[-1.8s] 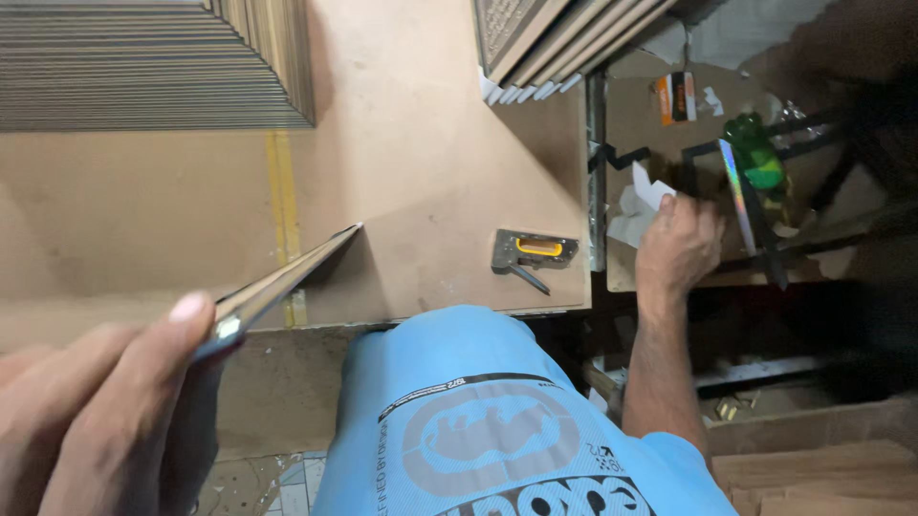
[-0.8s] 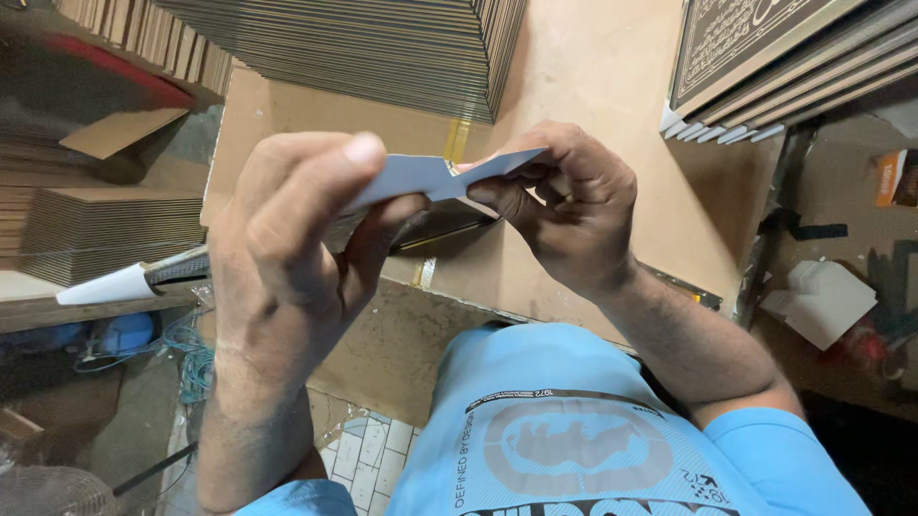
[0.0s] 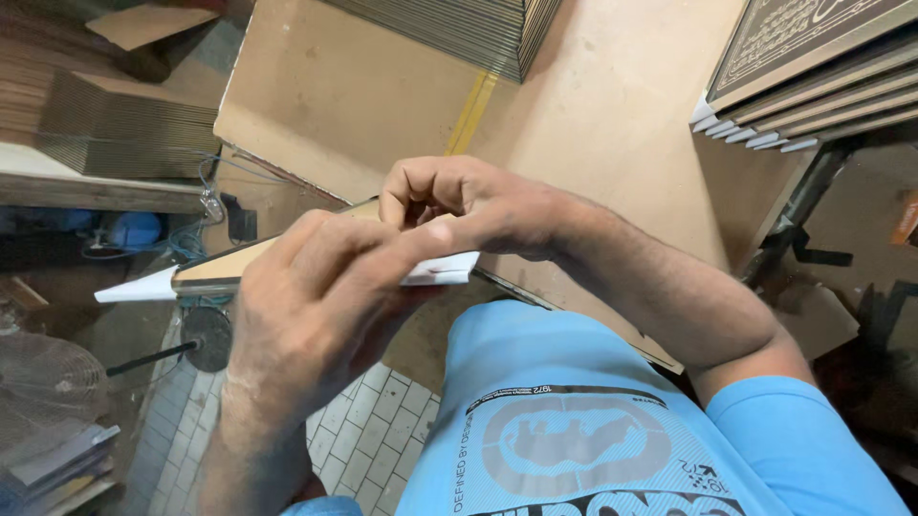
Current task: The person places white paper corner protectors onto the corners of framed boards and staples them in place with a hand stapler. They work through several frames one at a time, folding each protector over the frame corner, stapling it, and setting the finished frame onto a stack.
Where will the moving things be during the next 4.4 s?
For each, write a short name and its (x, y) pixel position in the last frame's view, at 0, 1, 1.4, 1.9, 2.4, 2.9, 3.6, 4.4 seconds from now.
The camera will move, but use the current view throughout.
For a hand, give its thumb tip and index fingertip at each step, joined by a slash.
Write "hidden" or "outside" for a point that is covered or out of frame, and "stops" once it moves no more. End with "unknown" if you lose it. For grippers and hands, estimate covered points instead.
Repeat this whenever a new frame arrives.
black-edged framed board: (265, 258) (454, 238) (468, 241) (462, 241) (448, 223) (353, 179) (818, 62) outside
metal hand stapler with yellow grip: hidden (671, 290) (618, 269) (608, 271) (638, 271) (647, 275) stops
white paper corner protector: (442, 268) (602, 250) (614, 242) (609, 238) (604, 248) (563, 259) (639, 279) (733, 117)
left hand: (430, 287)/(424, 235) (590, 275)/(579, 261) (595, 271)/(587, 253) (585, 271)/(582, 252) (423, 235)/(425, 243) (377, 251)/(365, 234) (501, 234)/(489, 158) (495, 250)/(490, 173)
right hand: (418, 245)/(412, 236) (667, 303)/(678, 292) (604, 282)/(633, 273) (586, 279)/(616, 278) (622, 282)/(646, 265) (552, 220)/(564, 197) (863, 201)/outside outside

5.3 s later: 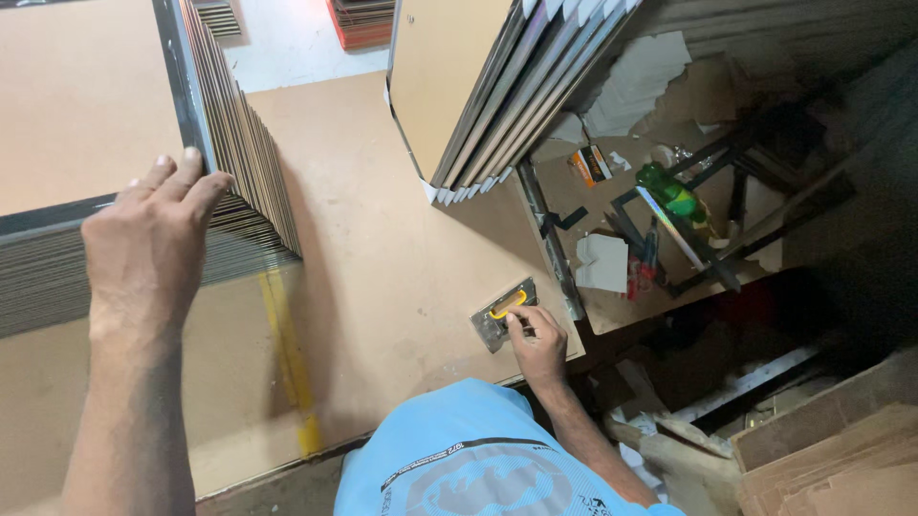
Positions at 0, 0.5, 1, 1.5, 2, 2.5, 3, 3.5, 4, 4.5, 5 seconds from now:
black-edged framed board: (79, 107) (136, 231) (310, 381) (278, 431) (325, 416) (305, 405) (273, 406) (269, 404) (292, 418) (303, 420) (327, 404)
metal hand stapler with yellow grip: (503, 314) (514, 308) (514, 308) (521, 314) (538, 305) (538, 305) (538, 305) (538, 305) (538, 305) (538, 305) (534, 336)
white paper corner protector: hidden hidden hidden hidden (615, 258) (613, 253) (452, 320) (444, 319) (470, 330) (476, 312) (476, 322)
left hand: (201, 191)/(221, 183) (374, 358)/(388, 336) (291, 452)/(299, 444) (275, 448)/(265, 438) (461, 359)/(458, 343) (445, 344)/(443, 333) (458, 339)/(436, 309) (440, 332)/(434, 316) (470, 340)/(462, 328) (474, 328)/(465, 316) (494, 331)/(482, 336)
right hand: (509, 317)/(511, 309) (444, 305)/(421, 287) (479, 296)/(458, 285) (496, 314)/(507, 308) (620, 292)/(620, 273) (640, 265)/(642, 265) (465, 329)/(471, 318) (461, 330)/(467, 320) (477, 315)/(474, 328) (495, 315)/(502, 292) (543, 348)/(545, 334)

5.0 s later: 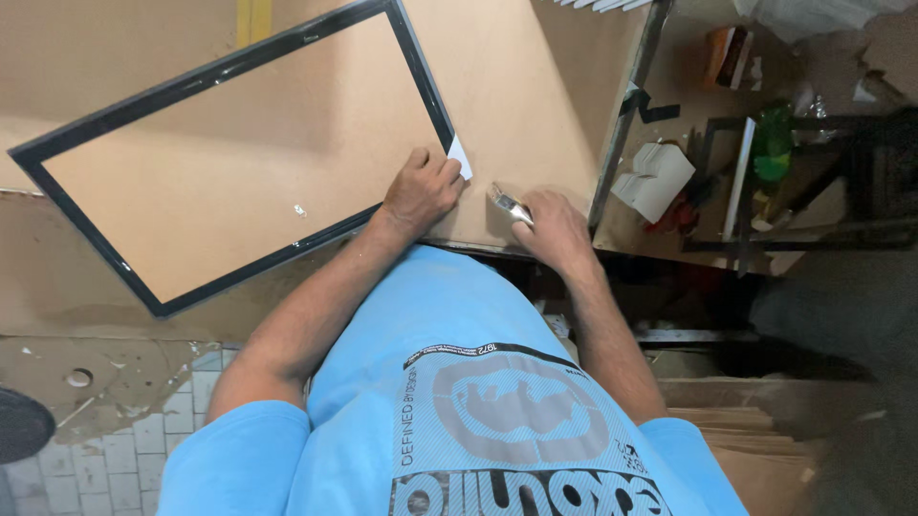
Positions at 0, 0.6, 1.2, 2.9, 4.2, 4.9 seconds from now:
black-edged framed board: (244, 158) (259, 168) (242, 161) hidden (347, 268) outside
metal hand stapler with yellow grip: (512, 208) (480, 191) (508, 182) (568, 182) stops
white paper corner protector: hidden hidden (635, 182) (674, 184) (679, 244) (694, 443)
left hand: (474, 180)/(457, 178) (460, 185)/(451, 164) (313, 167)/(270, 129) unknown
right hand: (514, 224)/(523, 212) (470, 197)/(489, 202) (488, 193)/(521, 177) (643, 203)/(645, 181) (520, 135)/(559, 106) (498, 253)/(477, 248)

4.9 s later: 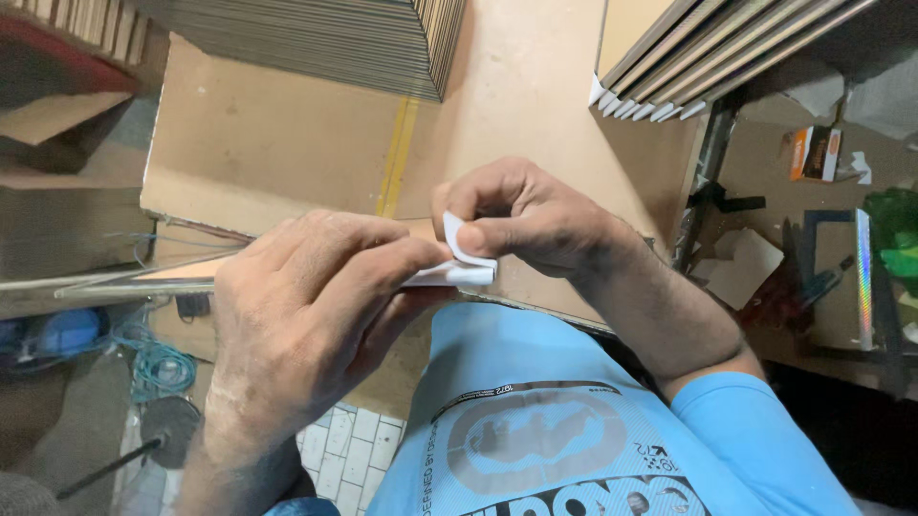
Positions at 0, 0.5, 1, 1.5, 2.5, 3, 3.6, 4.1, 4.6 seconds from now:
black-edged framed board: (229, 269) (380, 310) (403, 246) (425, 263) (392, 233) (375, 229) (408, 213) (412, 212) (415, 195)
metal hand stapler with yellow grip: (615, 251) (615, 251) (589, 259) (568, 258) (623, 233) (629, 237) (648, 235) stops
white paper corner protector: hidden (382, 180) hidden hidden (334, 113) hidden hidden hidden hidden
white paper corner protector: (462, 255) (452, 343) (489, 259) (501, 262) (524, 242) (553, 232) hidden hidden hidden
white paper corner protector: hidden hidden hidden hidden (749, 261) (749, 261) (747, 266) (734, 237) (549, 208)
left hand: (445, 291)/(436, 244) (502, 364)/(498, 343) (536, 267)/(531, 271) (540, 271)/(527, 259) (388, 274)/(347, 269) (412, 225)/(393, 219) (435, 203)/(428, 215) (546, 234)/(553, 216) (547, 219)/(552, 176)
right hand: (468, 239)/(466, 247) (479, 234)/(470, 247) (597, 285)/(601, 249) (564, 271)/(591, 263) (539, 282)/(523, 256) (631, 247)/(656, 212) (728, 316)/(753, 275) (750, 261)/(755, 261) (562, 227)/(571, 221)

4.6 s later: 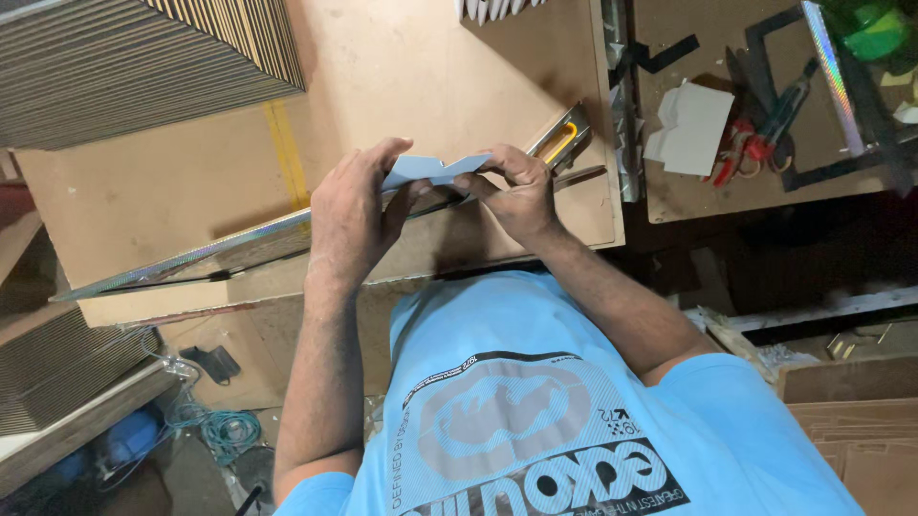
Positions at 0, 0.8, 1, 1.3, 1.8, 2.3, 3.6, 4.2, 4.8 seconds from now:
black-edged framed board: (258, 241) (269, 255) (266, 261) (243, 274) (303, 248) (295, 257) (302, 257) (256, 321) (259, 267)
metal hand stapler with yellow grip: (559, 145) (559, 145) (559, 145) (559, 145) (535, 181) (504, 208) (555, 170) stops
white paper corner protector: hidden hidden hidden hidden (189, 292) (189, 297) (173, 310) hidden hidden
white paper corner protector: (433, 169) (441, 185) (436, 199) (429, 189) (463, 191) (454, 193) (446, 179) (371, 198) (366, 191)
left hand: (427, 189)/(400, 144) (432, 199)/(415, 183) (433, 212)/(419, 183) (424, 206)/(411, 192) (474, 205)/(461, 209) (460, 215)/(441, 197) (227, 343)/(227, 335) (259, 370)/(215, 337) (219, 297)/(184, 259)
right hand: (461, 180)/(466, 170) (447, 176)/(448, 180) (426, 185)/(424, 189) (473, 173)/(483, 144) (547, 203)/(535, 166) (499, 222)/(523, 214) (449, 236)/(433, 210) (458, 200)/(445, 162) (694, 161)/(691, 141)

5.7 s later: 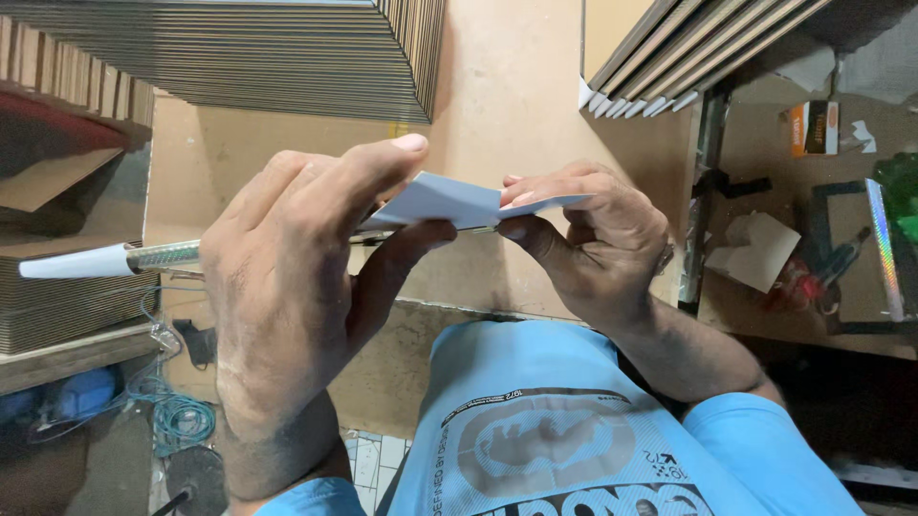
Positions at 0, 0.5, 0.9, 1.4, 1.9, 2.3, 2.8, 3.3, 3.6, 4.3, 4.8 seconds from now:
black-edged framed board: (366, 236) (213, 236) (238, 272) (438, 326) (398, 251) (417, 274) (427, 278) (414, 273) (386, 292) (472, 191) outside
metal hand stapler with yellow grip: (634, 259) (634, 259) (634, 259) (634, 259) (628, 263) (608, 262) (579, 270) (610, 239) (626, 226) stops
white paper corner protector: (79, 262) (99, 240) (138, 286) (393, 484) (481, 371) (476, 371) (473, 371) (461, 375) (396, 432) (332, 151) outside
white paper corner protector: hidden hidden hidden (387, 234) (293, 242) hidden hidden hidden (265, 279) (377, 132) (457, 27)
white paper corner protector: hidden hidden hidden (466, 160) hidden hidden hidden hidden (324, 190) (425, 172) (490, 160)
white paper corner protector: (466, 204) (459, 208) (446, 270) (545, 347) (553, 260) (550, 259) (548, 259) (541, 267) (534, 277) (760, 164) outside
left hand: (456, 223)/(395, 158) (454, 222)/(439, 179) (472, 288)/(446, 228) (526, 399)/(540, 357) (569, 269)/(558, 276) (560, 277)/(546, 263) (552, 279)/(540, 260) (501, 325)/(493, 286) (463, 393)/(468, 346) (204, 370)/(124, 338) (370, 267)/(330, 208)
right hand: (506, 226)/(522, 203) (498, 233)/(513, 197) (461, 241)/(464, 254) (495, 263)/(486, 265) (631, 288)/(635, 256) (602, 278)/(621, 268) (562, 286)/(590, 277) (594, 264)/(611, 242) (560, 265)/(556, 222) (529, 206)/(525, 187) outside

